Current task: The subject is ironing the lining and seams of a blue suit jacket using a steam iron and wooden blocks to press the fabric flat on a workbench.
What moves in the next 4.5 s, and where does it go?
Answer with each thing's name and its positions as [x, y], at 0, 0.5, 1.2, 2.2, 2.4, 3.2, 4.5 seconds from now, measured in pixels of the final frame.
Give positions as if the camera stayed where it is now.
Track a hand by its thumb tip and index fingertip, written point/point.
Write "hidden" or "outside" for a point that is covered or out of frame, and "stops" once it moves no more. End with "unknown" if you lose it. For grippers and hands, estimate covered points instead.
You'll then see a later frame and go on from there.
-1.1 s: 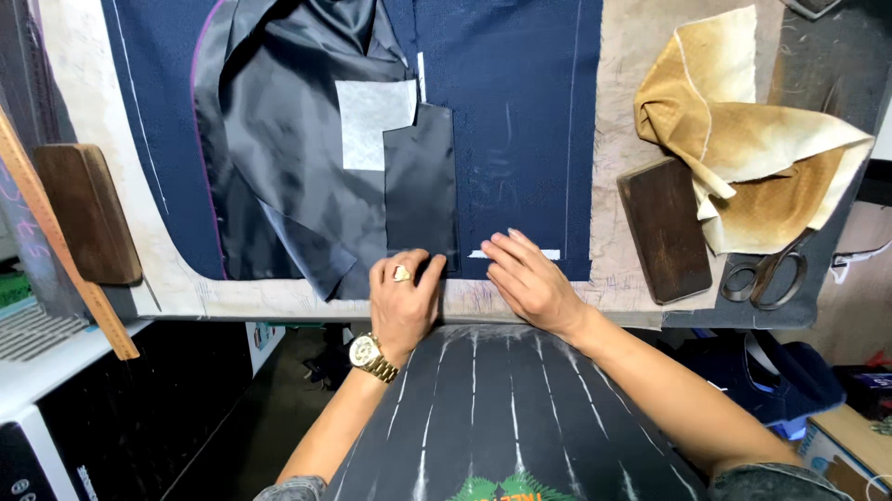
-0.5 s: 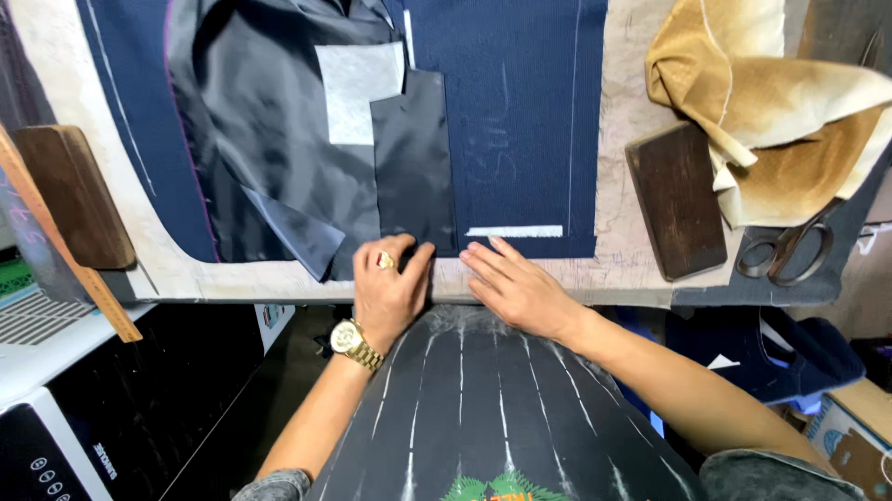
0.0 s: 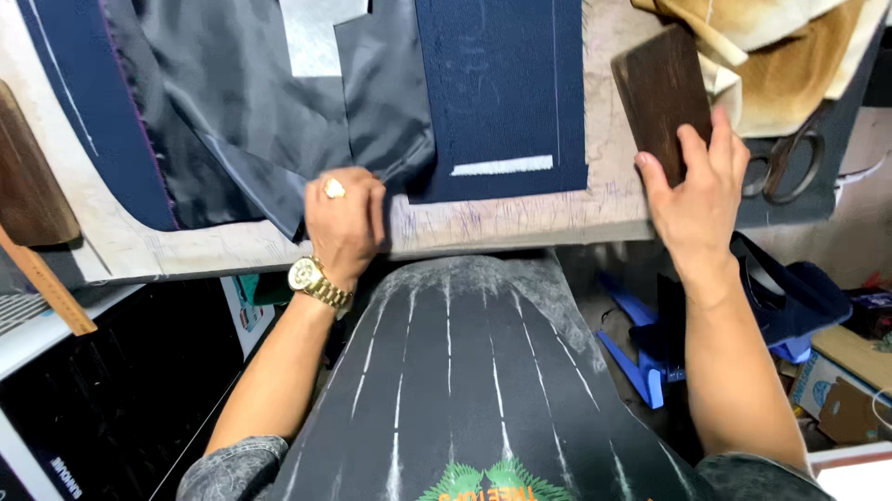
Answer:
blue suit jacket with gray lining: [321, 97] [320, 127] [311, 111] [289, 60] [303, 76] [301, 58] [320, 109]
left hand: [376, 185]/[375, 191] [402, 201]/[391, 192] [399, 206]/[393, 201] [377, 190]/[374, 188] [330, 156]/[329, 163] [329, 149]/[330, 144] [428, 227]/[431, 209]
right hand: [643, 155]/[680, 130] [511, 217]/[512, 212] [493, 246]/[497, 238] [535, 171]/[535, 163] [521, 232]/[518, 226] [446, 234]/[446, 220] [477, 233]/[474, 226]

